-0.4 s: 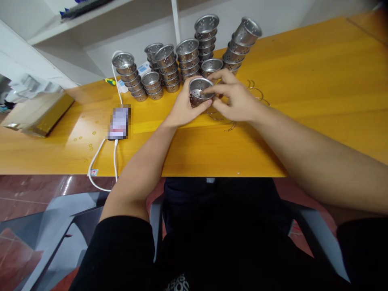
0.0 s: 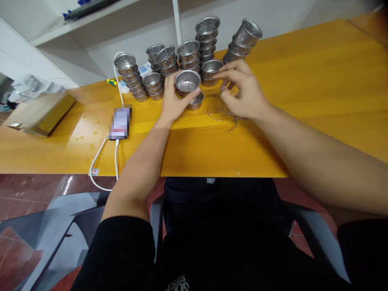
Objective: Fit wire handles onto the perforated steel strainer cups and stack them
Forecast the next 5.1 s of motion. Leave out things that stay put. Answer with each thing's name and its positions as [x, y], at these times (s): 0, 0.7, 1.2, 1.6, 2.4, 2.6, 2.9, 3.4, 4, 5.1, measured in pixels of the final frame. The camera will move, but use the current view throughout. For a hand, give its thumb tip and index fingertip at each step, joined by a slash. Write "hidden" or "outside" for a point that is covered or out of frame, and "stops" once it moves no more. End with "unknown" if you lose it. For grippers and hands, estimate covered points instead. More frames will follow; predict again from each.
perforated steel strainer cup: [187, 83] [194, 92] stops
perforated steel strainer cup: [152, 81] [152, 81] [152, 81] [154, 83] [157, 85] [157, 86] [156, 88] [156, 87] [156, 88] [180, 80]
left hand: [197, 93]/[185, 72] [198, 104]/[191, 85] [173, 83]/[165, 75] [157, 90]/[157, 83] [162, 91]/[155, 83] [164, 92]/[150, 78] [166, 91]/[151, 82] [168, 88]/[152, 80] [167, 89]/[155, 82] [196, 90]/[178, 59]
right hand: [210, 94]/[209, 82] [210, 93]/[211, 88] [213, 92]/[214, 90] [212, 92]/[213, 90] [214, 91]/[212, 90] [215, 91]/[213, 90] [214, 92]/[213, 92] [214, 93]/[213, 92] [215, 94]/[213, 95] [233, 102]/[232, 98]

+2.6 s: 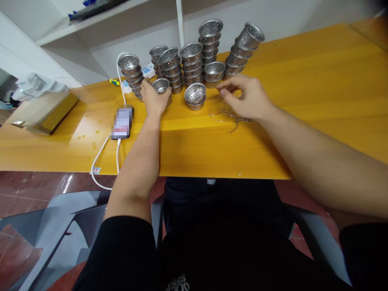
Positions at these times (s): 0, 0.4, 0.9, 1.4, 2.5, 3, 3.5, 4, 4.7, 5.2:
perforated steel strainer cup: [195, 94] [195, 94] [195, 94] [195, 94] [195, 94] [195, 94] [207, 96] stops
perforated steel strainer cup: [195, 106] [195, 106] [195, 106] [195, 106] [195, 106] [195, 106] [205, 109] stops
perforated steel strainer cup: [161, 86] [160, 88] [159, 88] [159, 88] [186, 81] [190, 81] [189, 85] [187, 89] [190, 90] [195, 89]
curved wire handle: hidden hidden hidden hidden hidden hidden hidden [246, 90] [232, 80] [225, 78]
left hand: [167, 92]/[153, 79] [168, 91]/[153, 83] [171, 89]/[155, 81] [169, 90]/[158, 83] [199, 91]/[182, 61] [206, 87]/[190, 70] [200, 91]/[185, 75] [200, 99]/[187, 77] [204, 100]/[190, 79] [206, 98]/[195, 77]
right hand: [217, 93]/[215, 92] [216, 94]/[215, 93] [217, 94]/[215, 93] [217, 96]/[215, 96] [235, 104]/[234, 100] [243, 107]/[240, 108] unknown

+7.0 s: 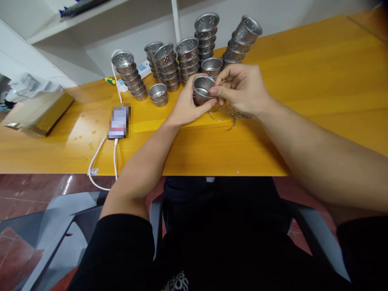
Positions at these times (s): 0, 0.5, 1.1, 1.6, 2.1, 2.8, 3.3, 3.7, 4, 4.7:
perforated steel strainer cup: [204, 90] [203, 89] [198, 88] [201, 88] [201, 88] [179, 88] [180, 97] [183, 99] [184, 99] [186, 97]
left hand: [214, 103]/[207, 77] [213, 100]/[205, 74] [209, 98]/[201, 71] [208, 100]/[200, 70] [212, 99]/[201, 69] [189, 92]/[178, 72] [189, 106]/[179, 82] [189, 109]/[182, 85] [191, 110]/[185, 83] [192, 104]/[188, 80]
right hand: [206, 93]/[214, 89] [211, 89]/[210, 90] [206, 95]/[202, 92] [211, 91]/[203, 91] [202, 97]/[197, 94] [210, 92]/[208, 84] [211, 92]/[208, 88] [211, 94]/[209, 92] [208, 101]/[206, 90] [205, 98]/[205, 92]

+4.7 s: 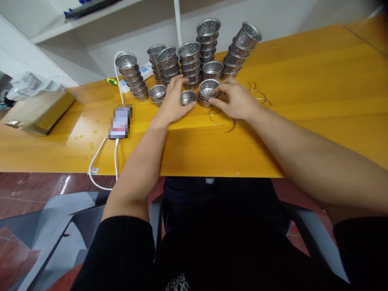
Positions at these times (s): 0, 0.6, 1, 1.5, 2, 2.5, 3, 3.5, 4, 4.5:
perforated steel strainer cup: [158, 94] [160, 94] [158, 92] [156, 91] [156, 91] [150, 84] [174, 85] [184, 84] [186, 87] [189, 89]
curved wire handle: hidden hidden hidden hidden [243, 95] [244, 89] [245, 80] [233, 75] [227, 79] [227, 79]
left hand: [194, 105]/[189, 82] [167, 102]/[154, 89] [166, 96]/[154, 88] [167, 92]/[155, 86] [168, 92]/[154, 85] [162, 84]/[144, 75] [192, 88]/[173, 72] [192, 97]/[179, 71] [200, 98]/[185, 75] [201, 102]/[190, 76]
right hand: [206, 100]/[207, 94] [237, 86]/[232, 81] [241, 101]/[246, 100] [241, 101]/[246, 102] [244, 95]/[247, 96] [249, 93]/[248, 92] [251, 82]/[246, 81] [230, 79]/[232, 77] [219, 82]/[228, 82] [221, 82]/[228, 82]

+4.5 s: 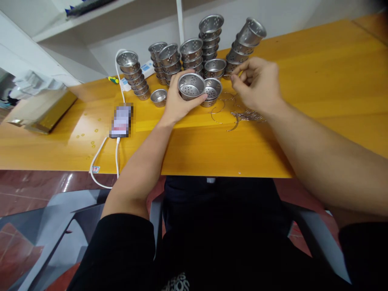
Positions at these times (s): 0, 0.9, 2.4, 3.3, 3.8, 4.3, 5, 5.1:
perforated steel strainer cup: [191, 86] [197, 90] [215, 94] [211, 93] [207, 88] [208, 87] [179, 77] [175, 75]
curved wire handle: [229, 77] [222, 78] [216, 81] [211, 95] [214, 86] hidden hidden hidden
left hand: [202, 101]/[191, 73] [210, 102]/[197, 79] [220, 118]/[212, 82] [220, 107]/[213, 83] [215, 102]/[207, 70] [216, 102]/[208, 67] unknown
right hand: [223, 80]/[230, 80] [217, 80]/[226, 82] [208, 84]/[217, 87] [216, 100]/[219, 94] [217, 91]/[212, 86] [212, 101]/[199, 94] [226, 83]/[217, 73] [224, 83]/[218, 75]

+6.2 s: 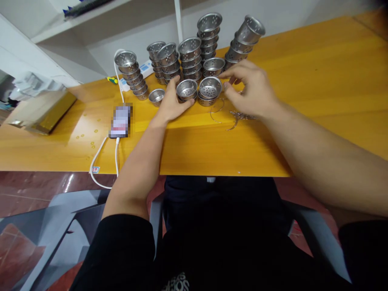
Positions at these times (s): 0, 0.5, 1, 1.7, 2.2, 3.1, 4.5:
perforated steel strainer cup: [156, 97] [161, 94] [157, 85] [170, 77] [177, 83] [182, 75] [215, 104]
curved wire handle: hidden hidden hidden hidden hidden [238, 97] [235, 86]
left hand: [194, 102]/[183, 76] [168, 105]/[157, 84] [168, 93]/[151, 73] [187, 84]/[164, 65] [197, 88]/[178, 71] [198, 87]/[181, 56] [224, 125]/[223, 92]
right hand: [216, 87]/[215, 82] [213, 99]/[215, 91] [224, 107]/[223, 105] [241, 106]/[239, 110] unknown

